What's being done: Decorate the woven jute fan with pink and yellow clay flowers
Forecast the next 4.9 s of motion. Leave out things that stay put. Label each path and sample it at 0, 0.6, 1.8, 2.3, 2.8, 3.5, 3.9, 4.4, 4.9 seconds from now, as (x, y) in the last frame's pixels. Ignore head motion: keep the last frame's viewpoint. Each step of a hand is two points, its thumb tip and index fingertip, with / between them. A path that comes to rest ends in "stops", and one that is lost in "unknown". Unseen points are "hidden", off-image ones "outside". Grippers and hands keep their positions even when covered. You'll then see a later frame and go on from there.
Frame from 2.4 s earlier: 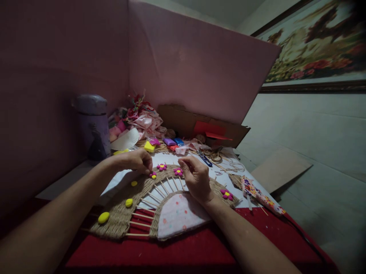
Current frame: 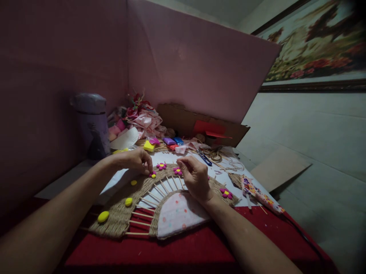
left hand: (149, 174)/(150, 173) (156, 170)/(149, 169) (158, 172)/(149, 171) (148, 173)/(149, 173) (147, 173)/(150, 174) (148, 174)/(150, 174) (148, 173)/(150, 174) (148, 174)/(151, 174) (150, 178)/(150, 175)

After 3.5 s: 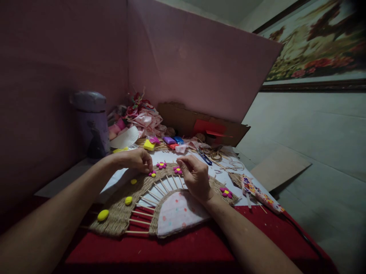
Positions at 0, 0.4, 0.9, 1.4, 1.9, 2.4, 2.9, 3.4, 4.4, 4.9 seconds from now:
small pink clay petal: hidden hidden hidden hidden hidden hidden hidden (172, 164) (168, 159) (165, 149)
left hand: (148, 173)/(150, 173) (148, 172)/(150, 173) (148, 172)/(151, 173) (150, 177)/(150, 174) (151, 174)/(149, 172) (152, 174)/(148, 172) (174, 162)/(170, 170) (177, 166)/(171, 171) (173, 159)/(169, 163) (165, 150)/(170, 150)
right hand: (180, 162)/(177, 162) (180, 162)/(177, 162) (180, 162)/(177, 162) (180, 162)/(177, 162) (180, 162)/(177, 162) (180, 162)/(177, 162) (175, 166)/(172, 164) (173, 168)/(172, 166) (177, 164)/(176, 166) (178, 160)/(177, 158)

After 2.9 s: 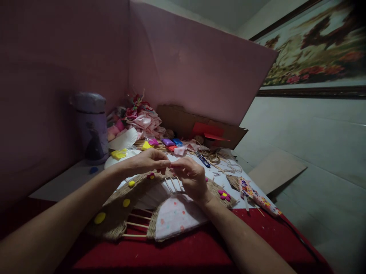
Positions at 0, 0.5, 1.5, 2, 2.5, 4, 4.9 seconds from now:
small pink clay petal: hidden (171, 166) (167, 161) (164, 151) (163, 152) (169, 159) (169, 164)
left hand: (173, 164)/(168, 172) (176, 168)/(170, 173) (172, 161)/(167, 165) (164, 151)/(169, 152) (165, 152)/(164, 157) (169, 162)/(169, 161) (171, 165)/(171, 164)
right hand: (173, 168)/(171, 166) (172, 170)/(171, 168) (176, 166)/(175, 168) (177, 162)/(175, 161) (180, 161)/(175, 161) (174, 167)/(171, 165) (171, 169)/(169, 164)

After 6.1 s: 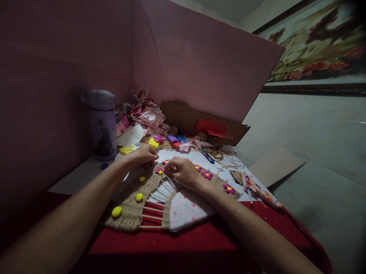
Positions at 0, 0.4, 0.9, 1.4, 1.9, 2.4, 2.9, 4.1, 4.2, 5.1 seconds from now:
left hand: (160, 159)/(158, 161) (159, 159)/(158, 162) (160, 160)/(158, 162) (160, 160)/(158, 162) (160, 160)/(157, 162) (160, 160)/(157, 162) (158, 152)/(155, 154) (180, 161)/(177, 166) (180, 160)/(177, 165) (177, 151)/(176, 155)
right hand: (168, 171)/(165, 171) (166, 172)/(163, 171) (165, 173)/(166, 173) (169, 174)/(163, 173) (172, 176)/(160, 173) (171, 177)/(160, 175) (181, 165)/(175, 158) (180, 163)/(175, 161) (180, 163)/(175, 161) (189, 154)/(186, 155)

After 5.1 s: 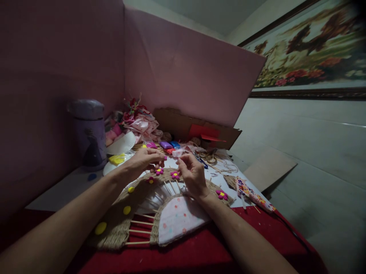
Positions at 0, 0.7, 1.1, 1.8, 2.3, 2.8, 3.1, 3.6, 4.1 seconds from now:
small pink clay petal: (165, 158) (169, 160) (164, 158) (164, 161) (168, 160) (168, 165) (168, 165) (168, 167) (166, 169)
left hand: (167, 158)/(166, 162) (168, 164)/(169, 161) (166, 157)/(165, 163) (168, 163)/(163, 165) (167, 166)/(169, 161) (170, 163)/(165, 169) (171, 166)/(166, 169) (170, 165)/(167, 171) (159, 161)/(156, 164)
right hand: (179, 161)/(177, 162) (177, 163)/(172, 161) (177, 163)/(171, 164) (176, 166)/(170, 164) (173, 167)/(171, 165) (170, 171)/(168, 167) (169, 171)/(169, 165) (170, 170)/(168, 167) (168, 171)/(168, 170)

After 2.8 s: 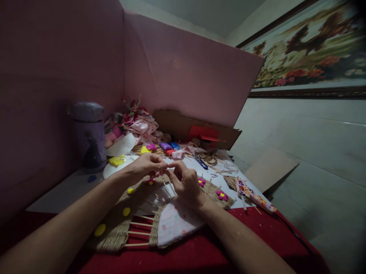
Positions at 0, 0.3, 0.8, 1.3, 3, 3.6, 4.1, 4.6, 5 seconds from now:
small pink clay petal: (167, 166) (167, 166) (167, 168) (166, 170) (151, 188) stops
left hand: (170, 165)/(164, 171) (170, 167)/(165, 171) (169, 166)/(166, 172) (159, 162)/(156, 165) (147, 169)/(146, 172) stops
right hand: (169, 172)/(168, 168) (169, 172)/(168, 167) (169, 172)/(167, 168) (167, 172)/(167, 171) (157, 192)/(153, 193) (162, 197)/(158, 199) (160, 195)/(153, 193) (159, 192)/(151, 187) (162, 191)/(150, 186)

